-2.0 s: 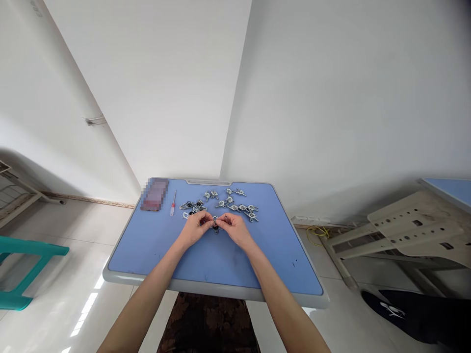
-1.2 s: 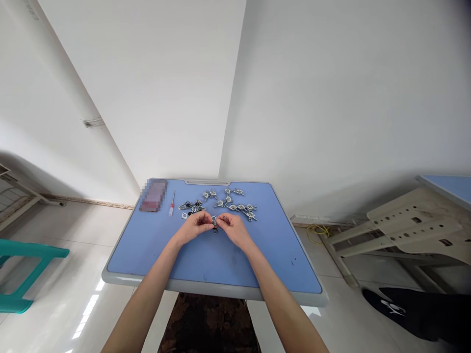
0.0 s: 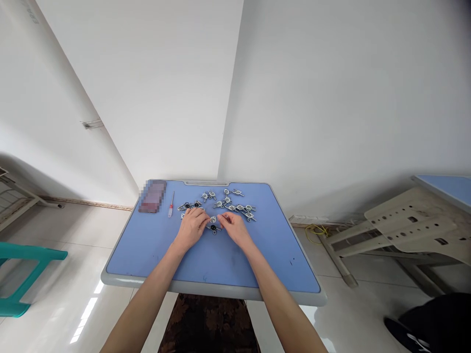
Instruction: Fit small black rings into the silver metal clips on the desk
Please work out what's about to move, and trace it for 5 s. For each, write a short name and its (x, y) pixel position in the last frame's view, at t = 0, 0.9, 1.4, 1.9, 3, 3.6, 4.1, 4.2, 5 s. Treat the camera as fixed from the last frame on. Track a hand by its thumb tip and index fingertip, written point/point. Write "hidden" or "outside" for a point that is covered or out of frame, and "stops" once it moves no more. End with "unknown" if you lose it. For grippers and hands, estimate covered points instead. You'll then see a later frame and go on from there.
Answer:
silver metal clip with black center: (213, 228) (213, 228) (213, 233) (206, 232) (201, 232) stops
left hand: (209, 218)/(210, 221) (203, 214)/(207, 214) (216, 236)/(219, 229) (214, 235)/(211, 232) (202, 218)/(203, 220) (219, 237)/(220, 219) (217, 230)/(215, 226) (216, 228)/(214, 227) (210, 224)/(211, 225)
right hand: (219, 215)/(221, 224) (222, 222)/(215, 219) (226, 216)/(221, 215) (224, 218)/(219, 216) (221, 222)/(215, 217) (222, 218)/(215, 214) (226, 209)/(223, 209) (230, 207)/(227, 207) (238, 211)/(235, 208)

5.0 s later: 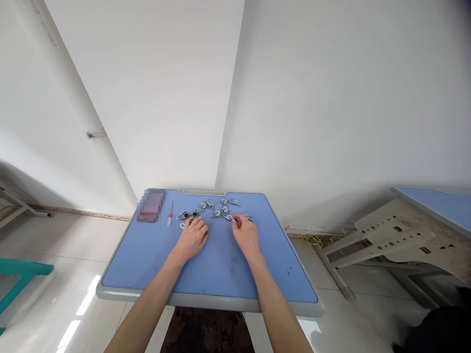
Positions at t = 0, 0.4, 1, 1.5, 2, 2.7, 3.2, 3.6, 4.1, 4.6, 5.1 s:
silver metal clip: (217, 214) (217, 214) (216, 216) (216, 226) (219, 228) (212, 234) stops
left hand: (207, 233)/(209, 234) (203, 231)/(209, 232) (185, 214)/(189, 211) (200, 234)/(198, 232) (200, 235)/(202, 232) (206, 237)/(208, 229) (216, 242)/(213, 236) (211, 241)/(212, 236) stops
right hand: (235, 220)/(232, 218) (224, 221)/(220, 212) (219, 218)/(215, 214) (217, 227)/(214, 226) (220, 231)/(218, 226) (212, 238)/(211, 234) (220, 217)/(220, 219) (222, 210)/(221, 214) (218, 213)/(220, 217) (216, 219)/(215, 218) (214, 223)/(210, 219)

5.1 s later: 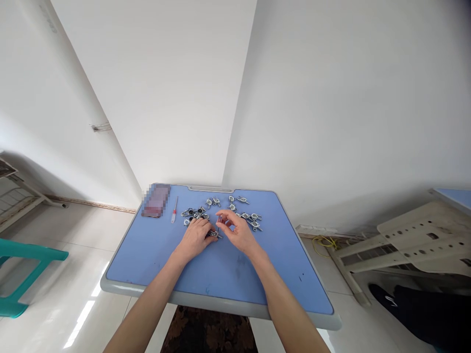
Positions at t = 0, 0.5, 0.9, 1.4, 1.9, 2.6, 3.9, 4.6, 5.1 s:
right hand: (220, 222)/(216, 217) (218, 224)/(213, 221) (222, 220)/(215, 218) (219, 221)/(213, 213) (223, 218)/(218, 208) (220, 219)/(217, 212) (223, 219)/(216, 208) (221, 219)/(215, 212) (222, 219)/(221, 209)

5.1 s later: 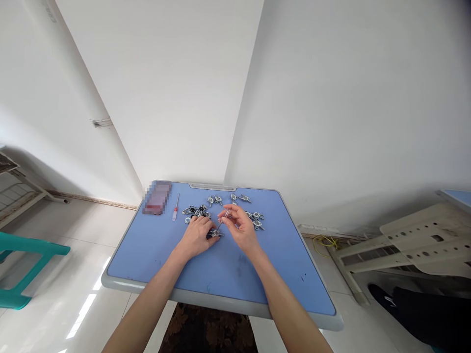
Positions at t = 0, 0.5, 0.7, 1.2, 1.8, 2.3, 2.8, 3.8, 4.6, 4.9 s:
small red-handled screwdriver: (223, 218) (217, 222) (216, 222) (215, 223) (216, 225) (215, 223) (219, 222) stops
right hand: (224, 218)/(223, 207) (217, 223)/(215, 216) (217, 224)/(214, 218) (218, 225)/(212, 221) (219, 225)/(213, 226) (218, 224)/(210, 223) (219, 225)/(211, 220) (221, 222)/(217, 220) stops

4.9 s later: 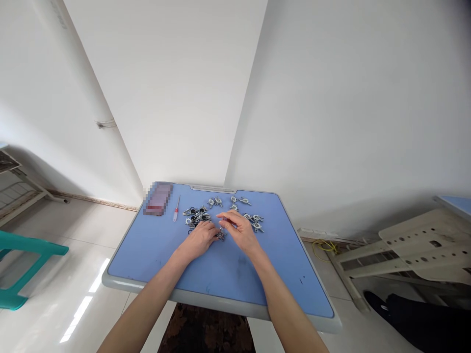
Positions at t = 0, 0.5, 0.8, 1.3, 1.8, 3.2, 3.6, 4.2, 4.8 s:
right hand: (222, 220)/(216, 218) (224, 223)/(212, 219) (224, 223)/(216, 220) (220, 221)/(214, 211) (221, 222)/(213, 221) (221, 221)/(214, 210) (224, 220)/(215, 208) (221, 222)/(213, 213) (223, 220)/(220, 206)

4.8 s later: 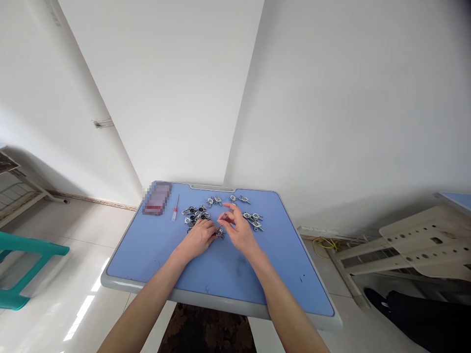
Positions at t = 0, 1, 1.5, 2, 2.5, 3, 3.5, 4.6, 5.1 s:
small red-handled screwdriver: (224, 217) (220, 219) (219, 219) (222, 218) (220, 220) (227, 222) (222, 227) hidden (233, 222)
right hand: (222, 219)/(219, 205) (221, 221)/(215, 212) (219, 221)/(214, 212) (220, 220)/(215, 207) (223, 219)/(216, 207) (226, 224)/(222, 222) (223, 228)/(219, 230) (223, 228)/(219, 231) (229, 212)/(224, 216)

